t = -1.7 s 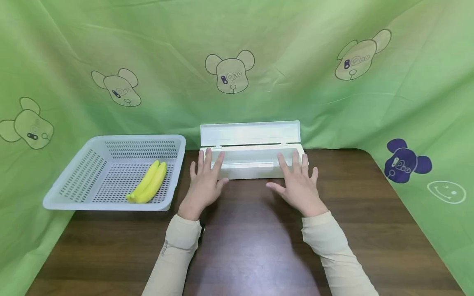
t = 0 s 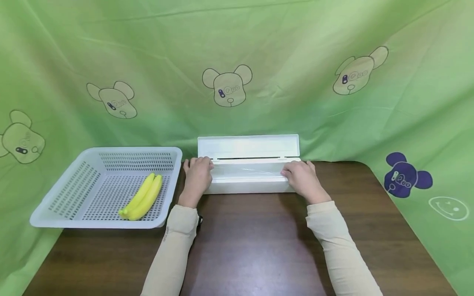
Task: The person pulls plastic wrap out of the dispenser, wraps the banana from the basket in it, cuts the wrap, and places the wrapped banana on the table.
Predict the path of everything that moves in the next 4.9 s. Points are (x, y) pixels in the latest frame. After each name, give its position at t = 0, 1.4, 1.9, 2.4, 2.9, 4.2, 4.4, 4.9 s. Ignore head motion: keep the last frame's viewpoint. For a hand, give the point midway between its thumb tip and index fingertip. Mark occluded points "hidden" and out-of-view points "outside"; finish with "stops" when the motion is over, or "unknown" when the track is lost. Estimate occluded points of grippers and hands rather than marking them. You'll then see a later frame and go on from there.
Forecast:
clear plastic wrap sheet: (248, 169) (248, 167) (248, 167) (247, 165) (244, 161) (236, 152) stops
left hand: (223, 168) (226, 165) (225, 163) (224, 159) (220, 153) (208, 138) (208, 135) (206, 132)
right hand: (296, 173) (296, 167) (297, 162) (299, 160) (297, 155) (291, 140) (293, 136) (297, 133)

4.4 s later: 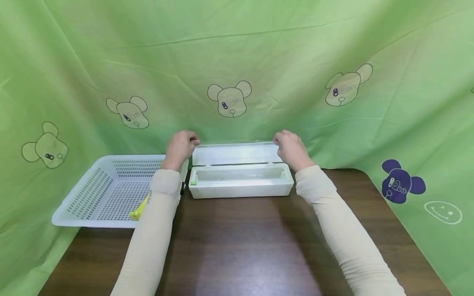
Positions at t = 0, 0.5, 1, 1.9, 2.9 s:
clear plastic wrap sheet: (238, 157) (238, 155) (238, 153) (238, 148) (237, 142)
left hand: (212, 142) (210, 139) (210, 136) (206, 127) (203, 115)
right hand: (290, 143) (294, 140) (294, 136) (296, 127) (297, 113)

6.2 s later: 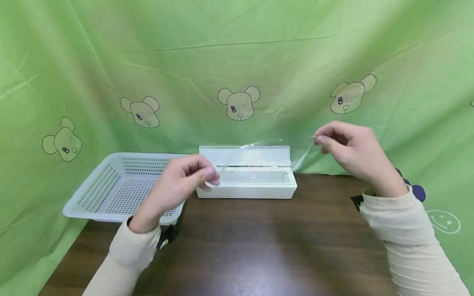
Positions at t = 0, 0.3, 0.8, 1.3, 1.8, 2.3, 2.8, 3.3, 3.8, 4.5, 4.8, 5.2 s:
clear plastic wrap sheet: (258, 161) (257, 185) (253, 225) (250, 241) (249, 244) (248, 238) (246, 233) (245, 237) stops
left hand: (227, 175) (229, 225) (209, 266) (203, 281) (204, 285) (208, 279) (215, 265) (214, 270) (212, 278) (211, 274) (201, 269) (200, 261)
right hand: (328, 140) (336, 173) (332, 242) (318, 277) (318, 289) (311, 282) (298, 264) (297, 271) (303, 282) (309, 235) (306, 188) (298, 177)

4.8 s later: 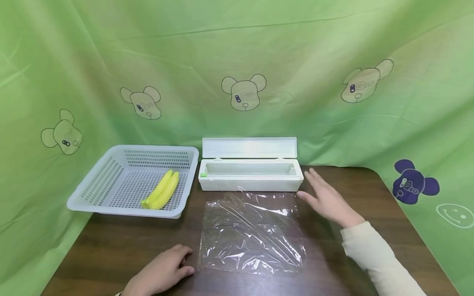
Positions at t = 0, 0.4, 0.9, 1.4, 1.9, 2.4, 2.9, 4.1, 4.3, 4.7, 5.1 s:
yellow banana bunch: (163, 191) (163, 191) (163, 191) (162, 192) (161, 192) (161, 192) (162, 190) (166, 175) (166, 174) (163, 171) (153, 161)
left hand: (206, 264) (205, 256) (174, 194) (151, 191) (139, 154) (159, 175) (159, 186) (165, 167) (165, 164) (161, 161) (149, 152)
right hand: (314, 183) (304, 171) unknown

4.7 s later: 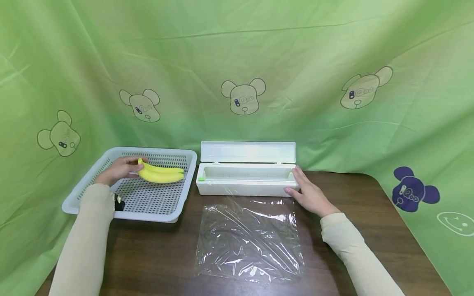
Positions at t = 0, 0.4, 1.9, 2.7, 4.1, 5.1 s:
yellow banana bunch: (161, 173) (150, 164) (161, 157) (173, 162) (203, 177) (227, 195)
left hand: (159, 164) (147, 155) (153, 147) (165, 151) (195, 166) (218, 184)

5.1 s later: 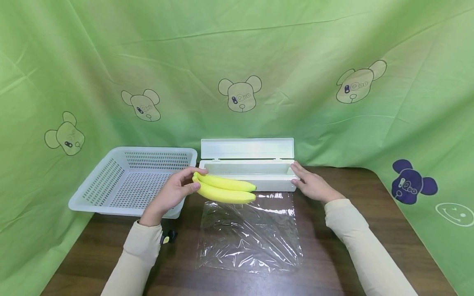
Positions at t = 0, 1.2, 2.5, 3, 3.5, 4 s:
yellow banana bunch: (225, 189) (245, 213) (248, 219) stops
left hand: (217, 179) (238, 205) (240, 212) (226, 234) (217, 259) (213, 258)
right hand: (304, 172) (304, 172) (304, 172) (307, 221) (305, 267) (307, 266)

